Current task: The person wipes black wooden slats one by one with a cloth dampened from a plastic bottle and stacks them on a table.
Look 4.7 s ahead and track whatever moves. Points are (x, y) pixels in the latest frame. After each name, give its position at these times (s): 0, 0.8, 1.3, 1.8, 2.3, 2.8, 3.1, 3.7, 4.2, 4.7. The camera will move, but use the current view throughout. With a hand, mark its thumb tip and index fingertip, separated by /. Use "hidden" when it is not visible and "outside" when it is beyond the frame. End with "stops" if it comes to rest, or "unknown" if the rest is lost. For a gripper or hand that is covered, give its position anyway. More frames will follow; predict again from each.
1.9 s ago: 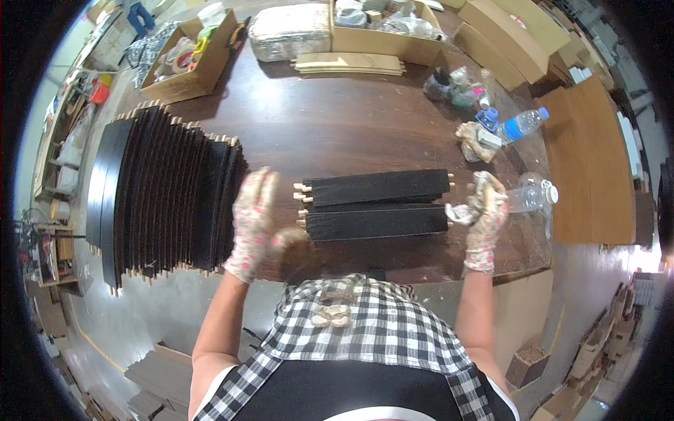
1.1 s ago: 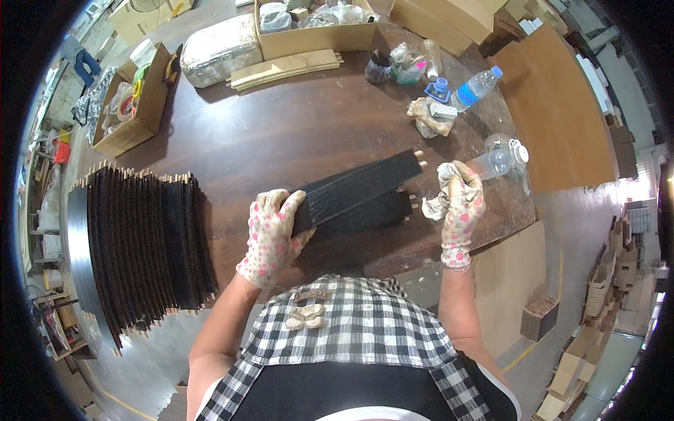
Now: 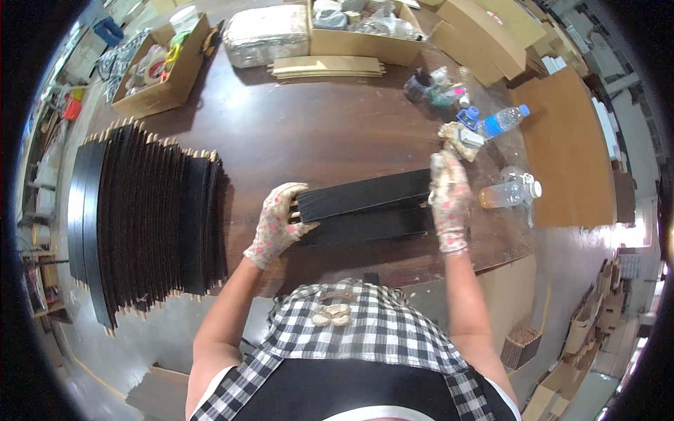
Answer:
white wiping cloth: (435, 189) (443, 204) (438, 205) (439, 206) (440, 206) (441, 207) (446, 202) (439, 191) (340, 203) (454, 191)
bunch of black wooden slats: (364, 194) (366, 192) (366, 193) (364, 196) (365, 194) (370, 192) (376, 184) (358, 192) (363, 188) (362, 189)
left hand: (317, 225)/(304, 188) (312, 225)/(299, 191) (295, 216)/(290, 178) (301, 217)/(304, 192) (312, 220)/(306, 198) (296, 221)/(312, 204) (300, 227)/(286, 164) (303, 219)/(296, 197) (303, 215)/(293, 195) (309, 216)/(297, 181)
right hand: (442, 168)/(441, 155) (429, 182)/(431, 173) (437, 198)/(439, 181) (370, 195)/(379, 167) (377, 187)/(376, 165) (439, 168)/(434, 178) (451, 176)/(453, 167) (451, 166)/(448, 152) (284, 216)/(284, 185) (467, 166)/(458, 162)

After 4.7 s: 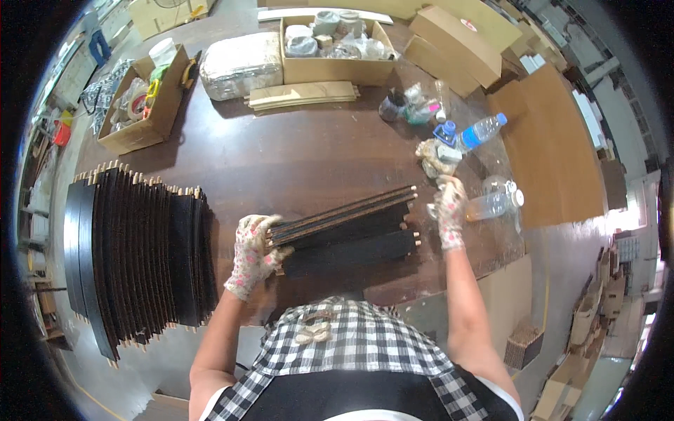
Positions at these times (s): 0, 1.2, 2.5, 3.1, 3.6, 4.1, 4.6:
white wiping cloth: (435, 207) (416, 226) (393, 276) (395, 296) (434, 282) (510, 192) (505, 238)
bunch of black wooden slats: (341, 216) (193, 245) (360, 274) (348, 224) (342, 219) (338, 219) (336, 219)
left hand: (292, 245)/(277, 213) (196, 269)/(171, 249) (335, 319)/(344, 270) (318, 252)/(332, 216) (328, 236)/(329, 212) (324, 235)/(326, 214) (324, 237)/(325, 216)
right hand: (447, 181)/(438, 177) (440, 194)/(431, 182) (400, 262)/(390, 232) (406, 273)/(390, 267) (443, 273)/(429, 272) (505, 188)/(513, 182) (518, 227)/(513, 230)

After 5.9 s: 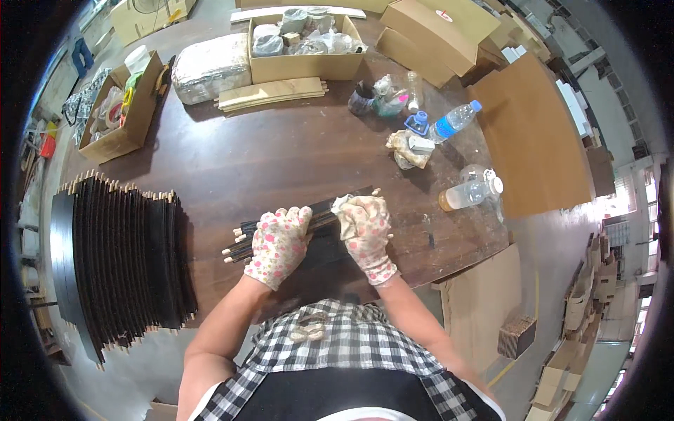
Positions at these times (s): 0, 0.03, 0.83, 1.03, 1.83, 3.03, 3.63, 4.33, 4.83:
white wiping cloth: (350, 210) (350, 207) (341, 199) (386, 192) (398, 199) (383, 212) (376, 213) (374, 214) (385, 215)
bunch of black wooden slats: (310, 221) (310, 221) (306, 219) (308, 218) (288, 209) (166, 246) (167, 249) (166, 248) (163, 258)
left hand: (306, 236)/(303, 217) (307, 236)/(304, 217) (301, 236)/(298, 217) (303, 237)/(301, 218) (288, 230)/(280, 210) (178, 269)/(161, 246) (166, 255)/(153, 243) (166, 266)/(147, 241) (196, 239)/(184, 224)
right hand: (354, 210)/(357, 201) (345, 212)/(349, 203) (343, 206)/(344, 196) (382, 193)/(382, 186) (412, 195)/(405, 182) (397, 200)/(388, 194) (390, 200)/(383, 193) (388, 201)/(380, 194) (400, 204)/(393, 198)

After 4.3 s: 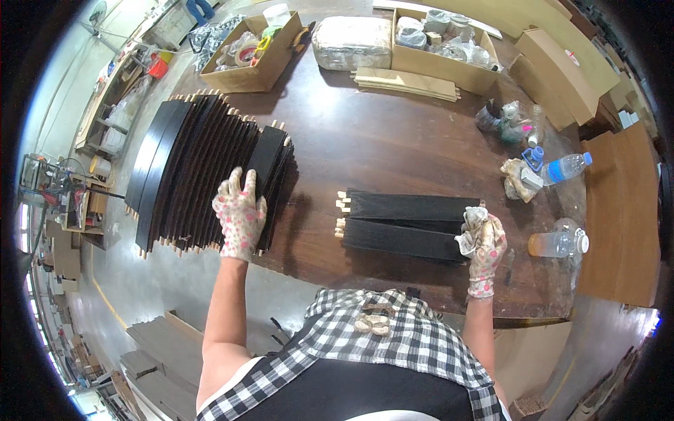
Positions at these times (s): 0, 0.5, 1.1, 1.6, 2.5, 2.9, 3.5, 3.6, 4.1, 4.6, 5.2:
white wiping cloth: (471, 229) (480, 234) (377, 221) (487, 257) (478, 251) (477, 242) (490, 256) (485, 249) (480, 243) (510, 237) (377, 201)
bunch of black wooden slats: (403, 239) (403, 239) (426, 241) (406, 240) (409, 239) (411, 241) (410, 233) (411, 217) (405, 226) (411, 214) (437, 210)
left hand: (259, 199)/(251, 169) (298, 187)/(291, 170) (371, 247)/(382, 195) (361, 253)/(357, 206) (350, 252)/(363, 223) (351, 254)/(362, 225) (346, 244)/(352, 210) (350, 226)/(353, 194) (345, 232)/(341, 204) (348, 214)/(348, 193) (357, 219)/(360, 198)
right hand: (488, 221)/(483, 213) (497, 228)/(493, 220) (380, 230)/(380, 201) (499, 245)/(501, 235) (468, 243)/(477, 241) (463, 241)/(470, 240) (489, 231)/(491, 230) (480, 222)/(485, 225) (472, 235)/(480, 212) (513, 228)/(517, 216) (379, 209)/(387, 194)

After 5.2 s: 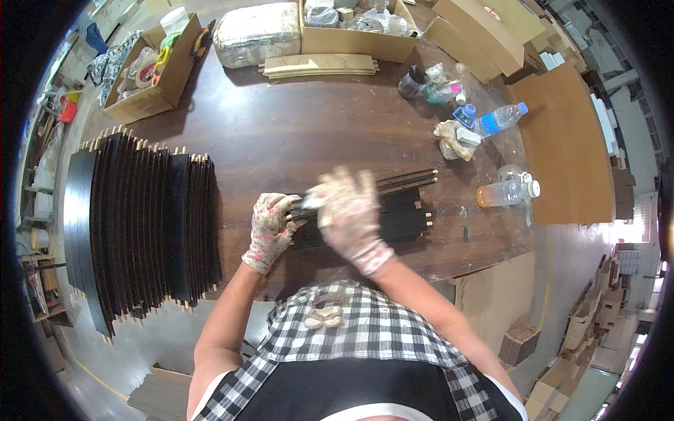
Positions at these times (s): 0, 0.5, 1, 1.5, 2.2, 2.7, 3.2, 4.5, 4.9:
white wiping cloth: (315, 198) (433, 192) (439, 192) (441, 175) (455, 184) (421, 192) (364, 183) (438, 189) (430, 195)
bunch of black wooden slats: (377, 187) (356, 185) (352, 199) (349, 192) (363, 197) (357, 196) (219, 206) (194, 226) hidden
bunch of black wooden slats: (342, 192) (342, 192) (342, 192) (342, 192) (342, 192) (342, 192) (342, 192) (343, 197) (339, 206)
left hand: (299, 222)/(296, 200) (292, 210)/(291, 190) (288, 219)/(285, 188) (296, 222)/(285, 199) (309, 221)/(301, 199) (339, 221)/(343, 185) (227, 245)/(190, 194) (296, 225)/(293, 188) (300, 225)/(292, 192)
right hand: (319, 206)/(323, 187) (424, 184)/(423, 162) (422, 181)/(416, 181) (448, 151)/(442, 143) (455, 167)/(449, 163) (416, 184)/(410, 170) (351, 170)/(356, 136) (429, 183)/(439, 167) (359, 189)/(357, 171)

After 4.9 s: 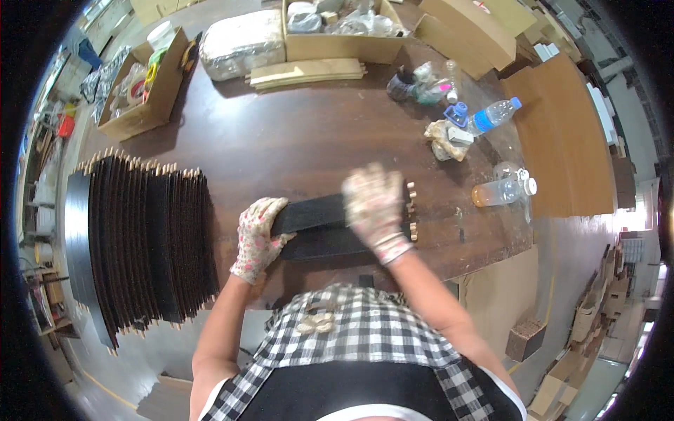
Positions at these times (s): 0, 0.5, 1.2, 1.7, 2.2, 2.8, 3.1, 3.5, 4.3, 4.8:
white wiping cloth: (424, 198) (415, 205) (369, 175) (402, 171) (427, 219) (280, 211) (425, 168) (306, 211) (401, 191) (418, 194)
bunch of black wooden slats: (335, 212) (340, 207) (344, 200) (346, 204) (351, 216) (344, 198) (342, 205) (361, 196) (159, 207) (156, 218)
left hand: (293, 234)/(283, 202) (287, 236)/(276, 204) (294, 224)/(289, 199) (297, 229)/(293, 217) (300, 252)/(290, 202) (295, 233)/(297, 197) (289, 236)/(285, 202) (315, 232)/(293, 184) (177, 280)/(180, 270) (199, 258)/(190, 248)
right hand: (351, 196)/(349, 177) (416, 189)/(421, 172) (375, 180)/(371, 162) (403, 178)/(399, 167) (422, 202)/(425, 192) (280, 237)/(273, 215) (432, 151)/(427, 147) (306, 228)/(301, 210) (411, 169)/(401, 160) (418, 171)/(414, 165)

